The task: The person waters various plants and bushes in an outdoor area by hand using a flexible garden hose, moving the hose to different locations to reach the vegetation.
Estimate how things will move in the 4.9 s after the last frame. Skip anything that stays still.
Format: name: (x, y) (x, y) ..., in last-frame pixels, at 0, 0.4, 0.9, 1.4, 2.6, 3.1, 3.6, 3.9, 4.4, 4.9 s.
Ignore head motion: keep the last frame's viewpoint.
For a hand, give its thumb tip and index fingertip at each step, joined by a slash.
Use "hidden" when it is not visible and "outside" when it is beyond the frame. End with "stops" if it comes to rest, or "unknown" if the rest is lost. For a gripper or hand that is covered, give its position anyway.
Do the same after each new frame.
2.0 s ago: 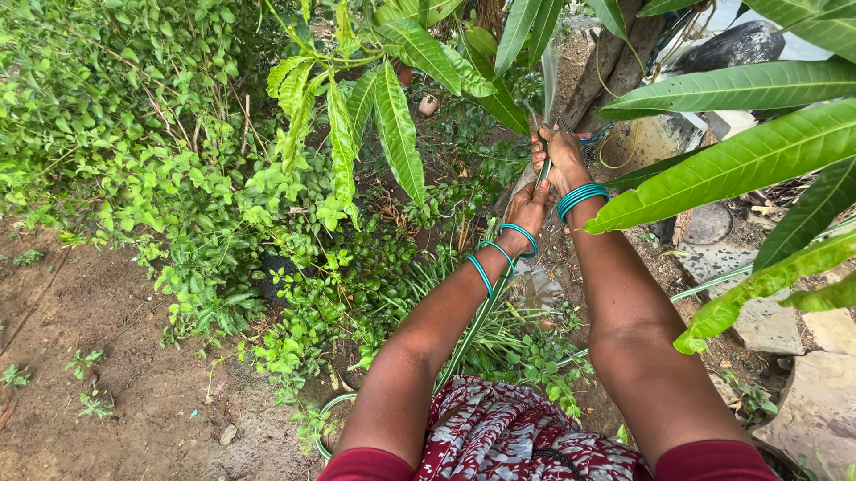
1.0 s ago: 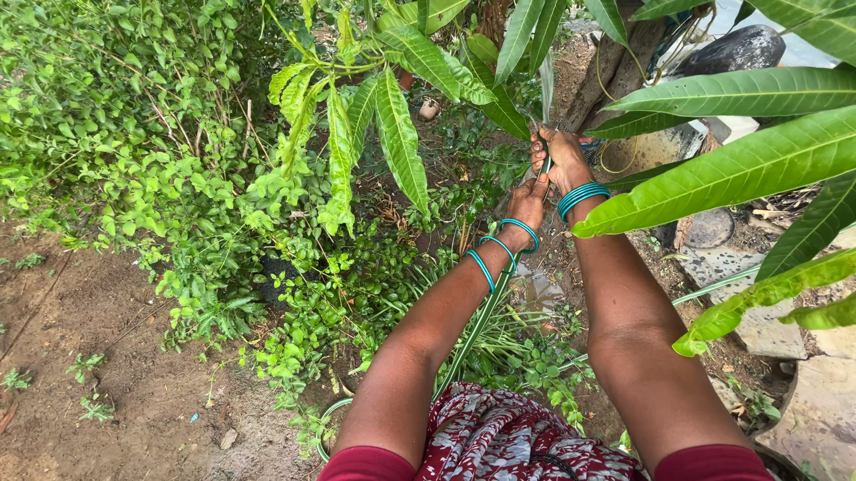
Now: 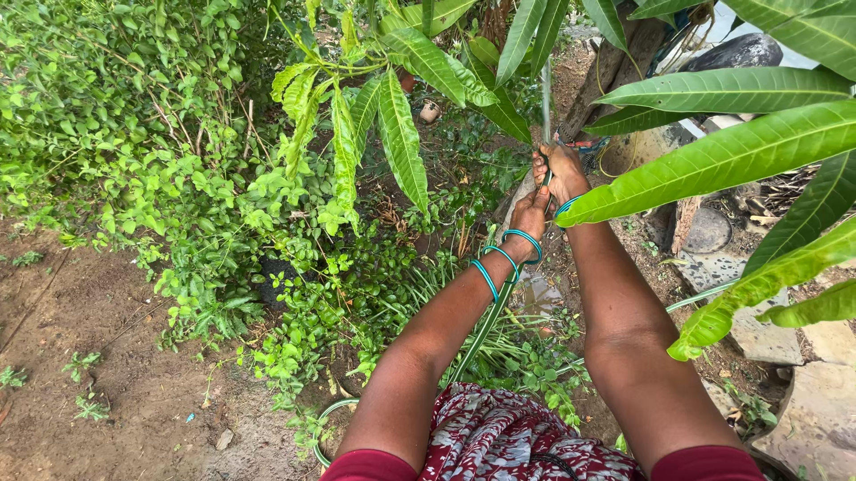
right hand: (543, 146)/(539, 155) (545, 149)/(540, 158) (548, 153)/(543, 161) (543, 156)/(539, 164) (541, 161)/(537, 169) (540, 161)/(536, 171) stops

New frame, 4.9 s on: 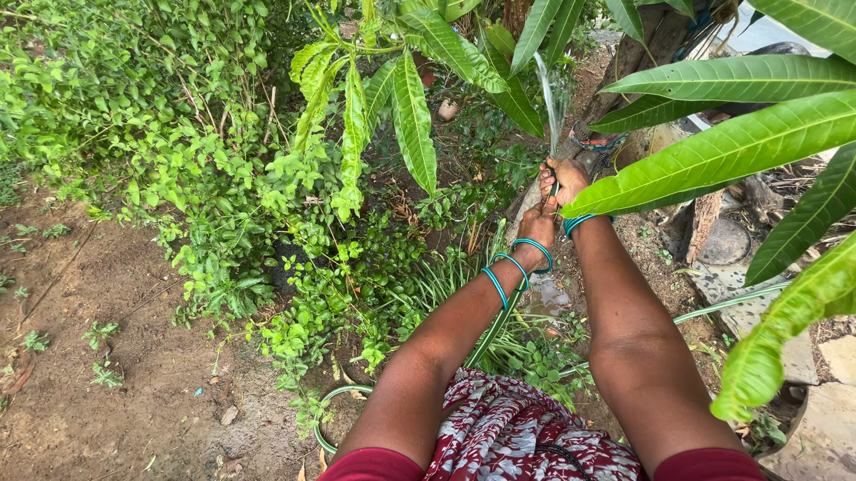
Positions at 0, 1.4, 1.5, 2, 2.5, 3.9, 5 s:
green striped garden hose: (555, 188) (544, 188) (543, 188) (536, 192) (533, 194) (539, 198) (541, 203)
left hand: (553, 198)/(558, 213) (541, 198)/(548, 217) (539, 197)/(547, 216) (532, 200)/(540, 217) (530, 202)/(537, 218) (536, 207)/(542, 226) (538, 214)/(543, 235)
right hand: (547, 158)/(543, 167) (542, 158)/(536, 168) (540, 159)/(534, 168) (533, 162)/(529, 172) (531, 164)/(525, 173) (535, 170)/(530, 178) (536, 176)/(533, 184)

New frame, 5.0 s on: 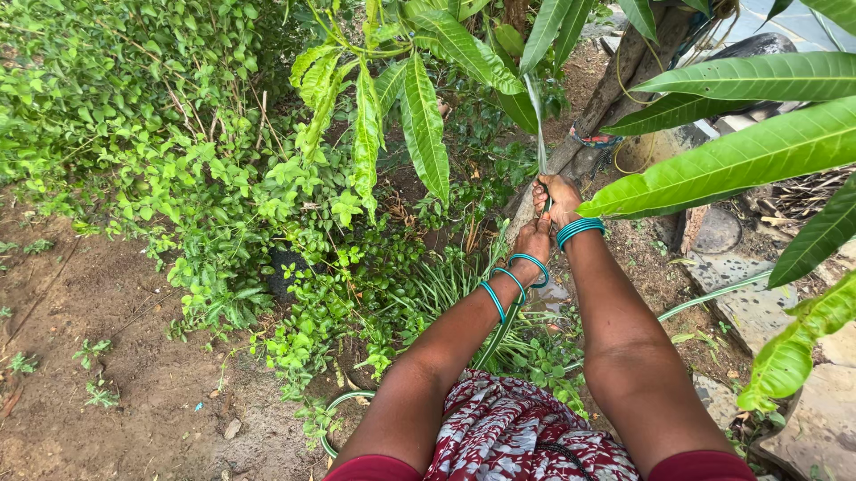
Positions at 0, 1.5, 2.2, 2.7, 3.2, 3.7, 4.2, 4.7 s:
green striped garden hose: (547, 203) (543, 208) (539, 207) (538, 209) (540, 208) (542, 212) (540, 213) (528, 216)
left hand: (546, 214)/(551, 235) (542, 218)/(546, 237) (538, 217)/(542, 238) (537, 220)/(540, 238) (536, 218)/(542, 239) (541, 222)/(546, 244) (537, 224)/(544, 244) (526, 228)/(531, 247)
right hand: (540, 175)/(538, 184) (536, 179)/(533, 188) (533, 178)/(530, 187) (532, 182)/(529, 190) (534, 181)/(530, 189) (537, 182)/(534, 190) (534, 184)/(531, 193) (521, 188)/(518, 196)

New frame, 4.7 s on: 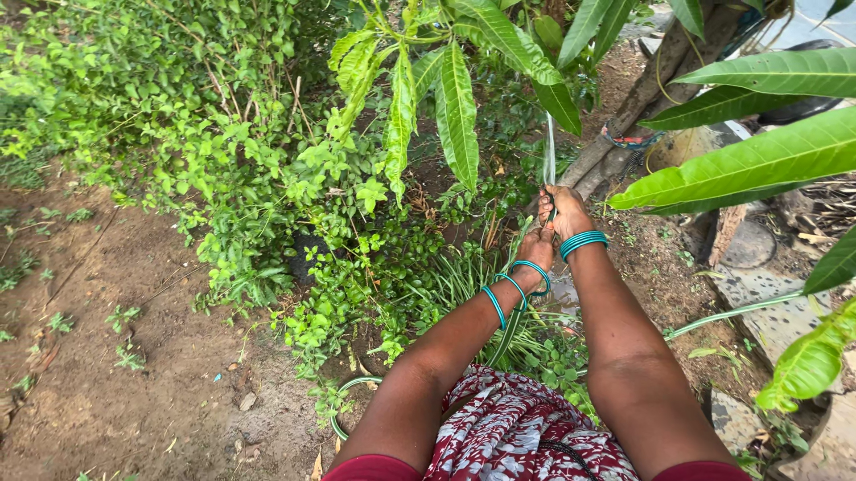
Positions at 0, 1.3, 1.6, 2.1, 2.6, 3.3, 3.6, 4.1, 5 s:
green striped garden hose: (552, 212) (458, 238) (440, 246) (452, 269) (458, 276) (429, 344) (382, 360) (361, 384) (413, 339)
left hand: (550, 224)/(554, 243) (461, 249)/(473, 258) (444, 254)/(460, 263) (457, 272)/(474, 283) (467, 285)/(483, 295) (434, 343)/(452, 344) (391, 371)/(414, 375) (370, 393)/(392, 399) (421, 344)/(440, 360)
right hand: (547, 184)/(544, 192) (430, 213)/(434, 224) (412, 220)/(416, 232) (419, 254)/(426, 263) (428, 264)/(433, 274) (395, 337)/(404, 345) (352, 346)/(360, 356) (333, 369)/(339, 379) (390, 323)/(395, 335)

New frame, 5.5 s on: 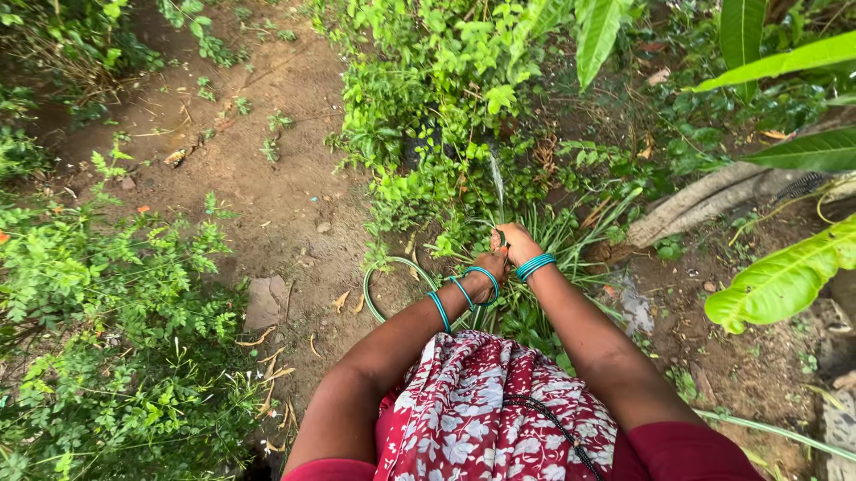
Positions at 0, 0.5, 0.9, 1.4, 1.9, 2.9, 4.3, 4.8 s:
green striped garden hose: (502, 240) (504, 255) (493, 256) (476, 254) (417, 249) (237, 326) (214, 345) (212, 344)
left hand: (505, 245)/(508, 262) (517, 276)/(511, 275) (495, 264)/(502, 283) (483, 251)/(493, 268) (426, 246)/(444, 255) (244, 330)/(265, 323) (224, 352)/(250, 351) (218, 351)/(248, 350)
right hand: (494, 220)/(494, 228) (494, 235)/(494, 243) (480, 237)/(479, 248) (457, 237)/(459, 244) (383, 249)/(393, 256) (203, 326)/(215, 331) (187, 343)/(193, 352) (188, 339)/(194, 348)

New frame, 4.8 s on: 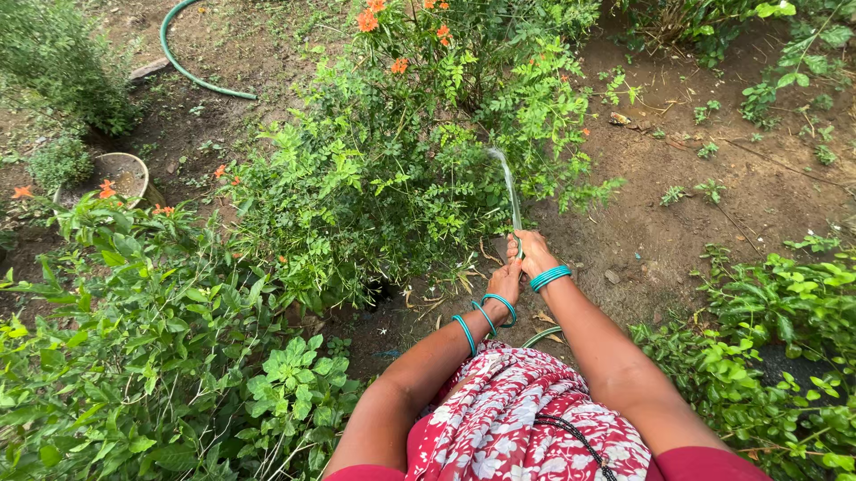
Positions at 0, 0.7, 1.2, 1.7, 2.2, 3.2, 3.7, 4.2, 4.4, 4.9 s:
green striped garden hose: (519, 250) (522, 253) (526, 252) (530, 252) (538, 240) (555, 235) (556, 239) stops
left hand: (518, 259)/(523, 282) (519, 263)/(524, 285) (523, 262)/(527, 284) (528, 261)/(532, 284) (537, 248)/(541, 271) (553, 242)/(557, 265) (555, 247)/(558, 270) stops
right hand: (516, 229)/(511, 237) (519, 232)/(513, 240) (524, 232)/(518, 239) (527, 231)/(522, 237) (536, 217)/(532, 224) (554, 213)/(546, 220) (553, 218)/(546, 227) stops

